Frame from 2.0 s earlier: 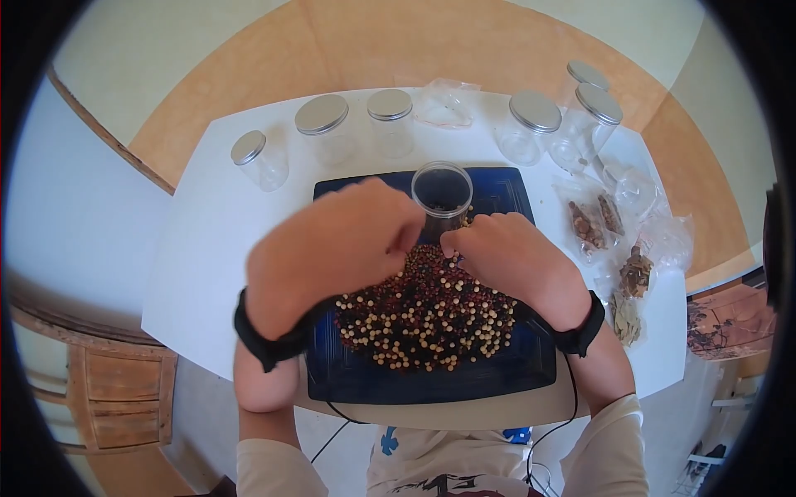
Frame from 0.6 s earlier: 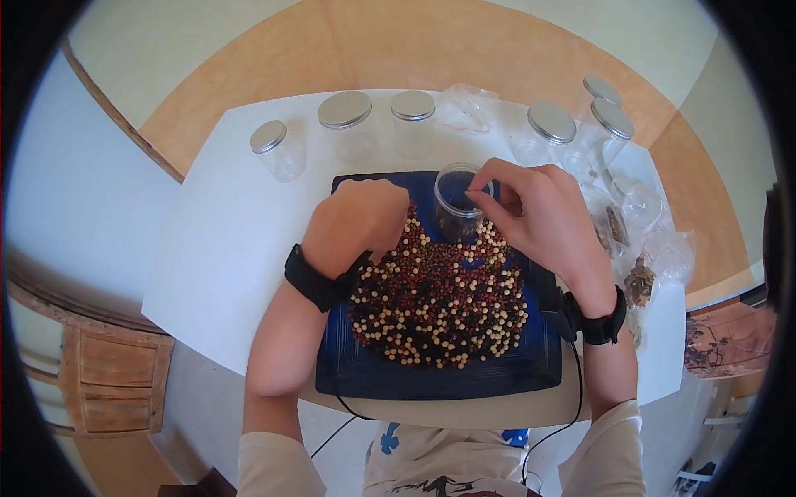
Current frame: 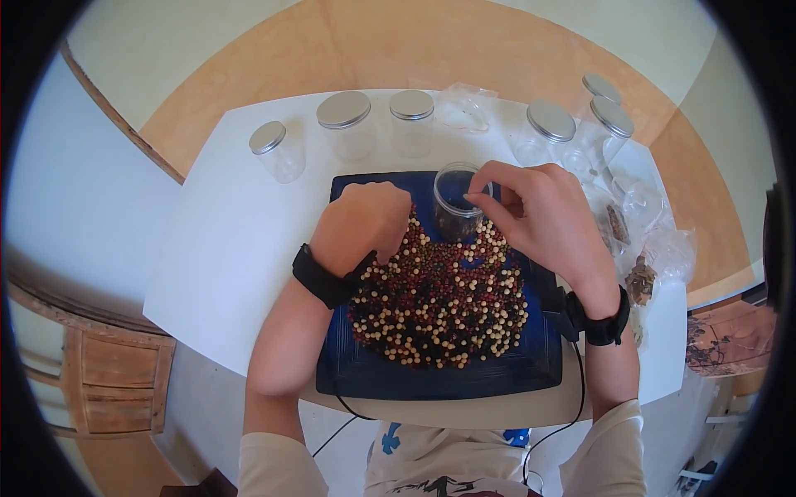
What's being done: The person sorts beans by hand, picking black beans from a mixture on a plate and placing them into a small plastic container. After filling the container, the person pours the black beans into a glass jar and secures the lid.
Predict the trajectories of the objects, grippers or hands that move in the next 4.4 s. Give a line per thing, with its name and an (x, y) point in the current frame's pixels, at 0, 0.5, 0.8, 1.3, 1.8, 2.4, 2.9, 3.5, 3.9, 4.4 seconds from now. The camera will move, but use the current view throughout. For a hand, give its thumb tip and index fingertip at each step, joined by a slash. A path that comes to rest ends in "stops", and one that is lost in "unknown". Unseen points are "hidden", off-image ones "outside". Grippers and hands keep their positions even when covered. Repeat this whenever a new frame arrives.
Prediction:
left hand: (374, 253)/(385, 244) (386, 233)/(386, 227) (393, 218)/(393, 213) (455, 163)/(449, 147) (431, 158)/(425, 146) (377, 228)/(386, 219) (382, 224)/(386, 219) (430, 151)/(422, 146) (443, 167)/(433, 160) (425, 180)/(415, 170)
right hand: (481, 197)/(486, 192) (466, 262)/(463, 257) (468, 262)/(463, 258) (470, 262)/(463, 256) (466, 258)/(465, 250) (477, 192)/(485, 186) (479, 192)/(490, 188) (499, 245)/(492, 241) (496, 259)/(492, 256) (488, 257)/(488, 251)

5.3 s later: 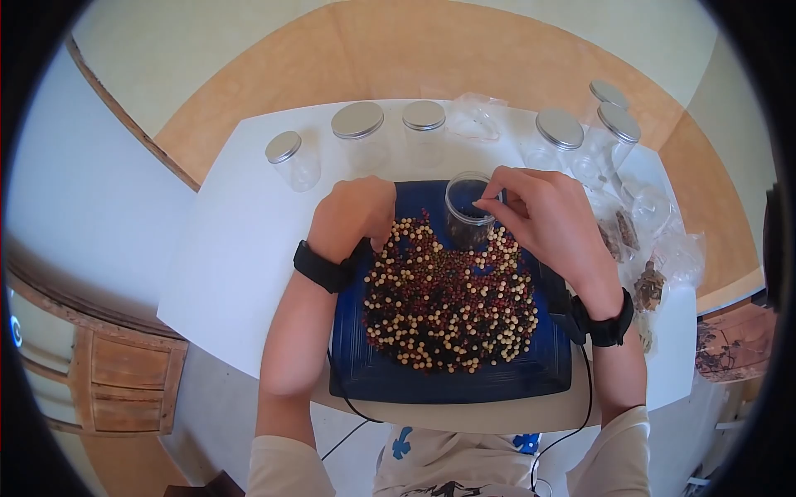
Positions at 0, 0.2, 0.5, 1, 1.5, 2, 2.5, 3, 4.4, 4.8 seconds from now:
left hand: (368, 246)/(374, 231) (369, 247)/(376, 233) (384, 228)/(383, 221) (450, 177)/(445, 167) (456, 193)/(444, 183) (454, 195)/(434, 185) (398, 261)/(407, 245) (400, 260)/(406, 250) (451, 171)/(438, 160) (411, 159)/(411, 156)
right hand: (485, 203)/(499, 197) (484, 206)/(502, 198) (490, 201)/(506, 194) (517, 258)/(512, 251) (522, 266)/(522, 262) (524, 265)/(525, 259) (497, 212)/(499, 204) (491, 199)/(502, 193) (511, 274)/(512, 270) (516, 272)/(514, 268)

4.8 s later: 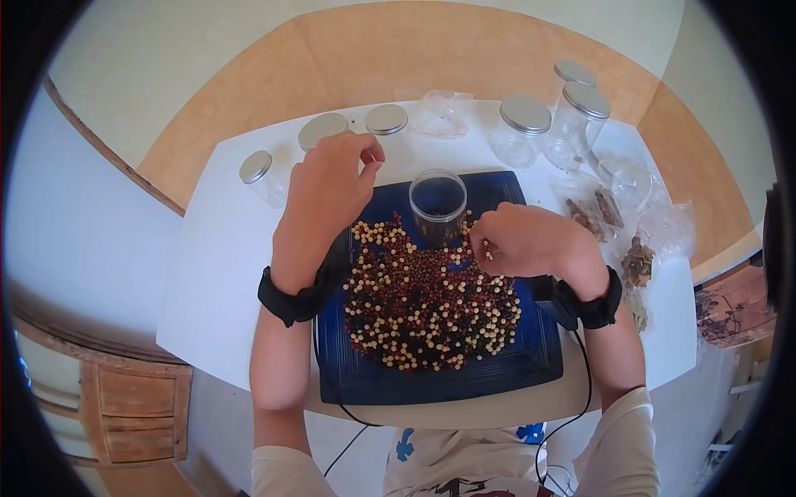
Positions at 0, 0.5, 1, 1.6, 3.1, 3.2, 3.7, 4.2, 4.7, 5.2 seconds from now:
wide clear jar with silver lid: (322, 133) (322, 133) (325, 140) (330, 146) (302, 140) (293, 138) (285, 153) stops
black bean: hidden hidden hidden hidden (335, 106) (335, 106) hidden hidden hidden (352, 169)
left hand: (372, 164)/(372, 162) (336, 166)/(337, 149) (327, 162)/(323, 141) (327, 164)/(304, 122) (312, 153)/(279, 121) (306, 156)/(277, 125) (330, 115)/(330, 114) (342, 111)/(339, 116) (331, 120)/(334, 122) (350, 146)/(348, 141)
right hand: (491, 264)/(490, 260) (461, 199)/(464, 193) (455, 192)/(461, 187) (454, 186)/(462, 181) (458, 200)/(463, 194) (458, 197)/(464, 191) (480, 193)/(486, 187) (489, 191)/(498, 189) (485, 205)/(491, 199) (490, 202)/(497, 199)

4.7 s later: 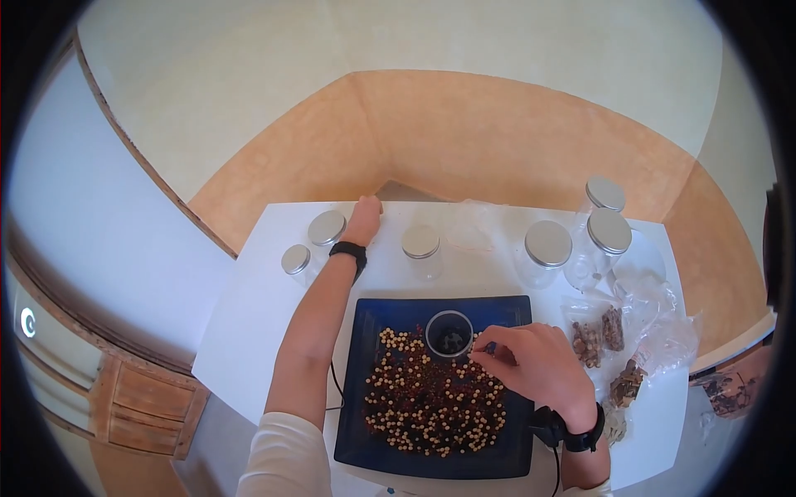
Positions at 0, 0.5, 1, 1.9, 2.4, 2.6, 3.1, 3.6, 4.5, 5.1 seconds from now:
small open clear plastic container: (449, 335) (449, 335) (449, 335) (449, 335) (457, 329) (458, 333) (445, 335) (472, 339) (452, 336) (442, 339)
black bean: hidden (389, 265) hidden hidden hidden hidden hidden hidden (399, 320) hidden
left hand: (375, 211)/(378, 213) (389, 247)/(388, 240) (399, 293)/(401, 288) (409, 305)/(403, 305) (352, 322)/(344, 315) (360, 347)/(360, 340) (363, 345)/(371, 343) (354, 303)/(357, 290) (378, 336)/(378, 328) (376, 364)/(385, 353)
right hand: (478, 358)/(485, 352) (482, 356)/(490, 351) (476, 366)/(483, 359) (508, 344)/(514, 324) (515, 378)/(526, 371) (520, 379)/(531, 381) (534, 388)/(545, 392) (529, 390)/(541, 399) (515, 378)/(523, 381) (521, 366)/(536, 355)

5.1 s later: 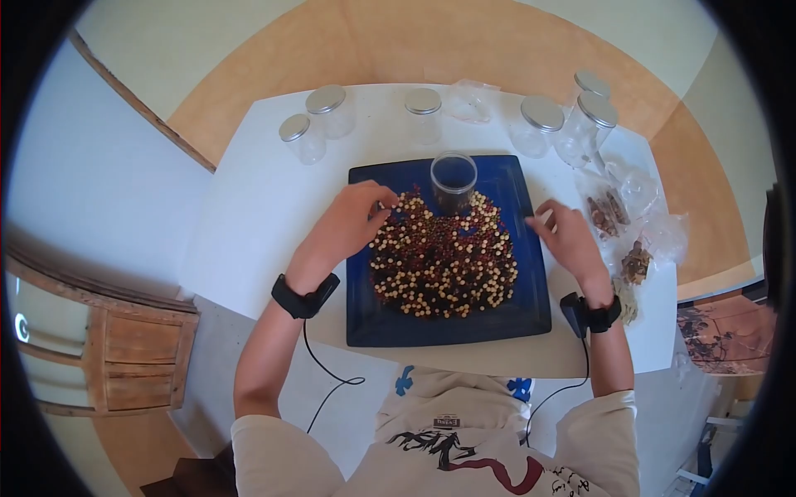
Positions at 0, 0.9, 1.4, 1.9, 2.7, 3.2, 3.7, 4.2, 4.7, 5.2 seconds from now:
left hand: (385, 214)/(394, 201) (395, 214)/(394, 204) (451, 165)/(443, 150) (446, 173)/(430, 156) (448, 243)/(446, 218) (450, 266)/(461, 234) (445, 270)/(466, 230) (445, 257)/(461, 236) (430, 247)/(442, 240) (443, 241)/(439, 242)
right hand: (529, 221)/(541, 214) (502, 246)/(496, 237) (501, 246)/(500, 238) (509, 229)/(511, 220) (484, 173)/(490, 168) (555, 243)/(560, 228) (537, 239)/(544, 234) (514, 220)/(515, 214) (513, 241)/(509, 233) (515, 240)/(510, 234)

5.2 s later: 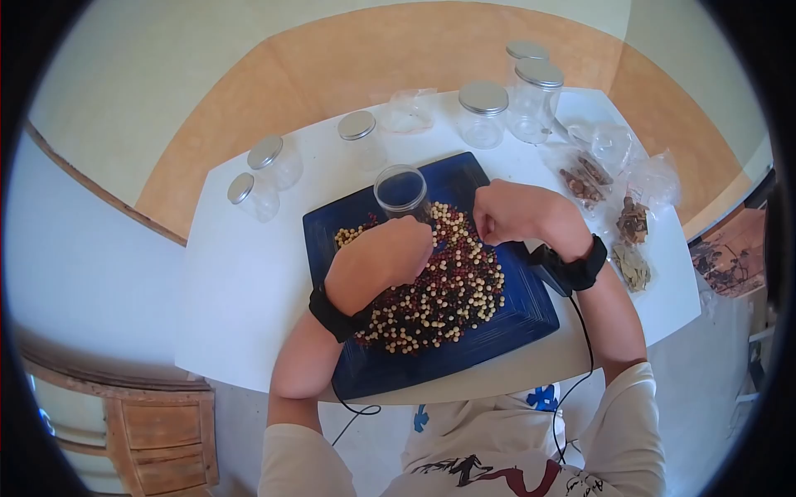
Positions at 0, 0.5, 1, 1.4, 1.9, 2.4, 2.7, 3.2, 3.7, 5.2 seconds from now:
left hand: (412, 264)/(408, 267) (410, 267)/(412, 261) (397, 278)/(400, 265) (401, 268)/(402, 262) (403, 262)/(398, 263) (394, 279)/(401, 268) (393, 275)/(397, 267) (382, 201)/(375, 190) (388, 202)/(374, 185) (415, 270)/(415, 264)
right hand: (491, 240)/(485, 235) (451, 203)/(440, 191) (426, 187)/(424, 174) (438, 177)/(435, 165) (451, 194)/(445, 187) (454, 222)/(448, 215) (460, 243)/(454, 238) (473, 247)/(468, 244) (471, 249)/(465, 245) (429, 190)/(428, 181)

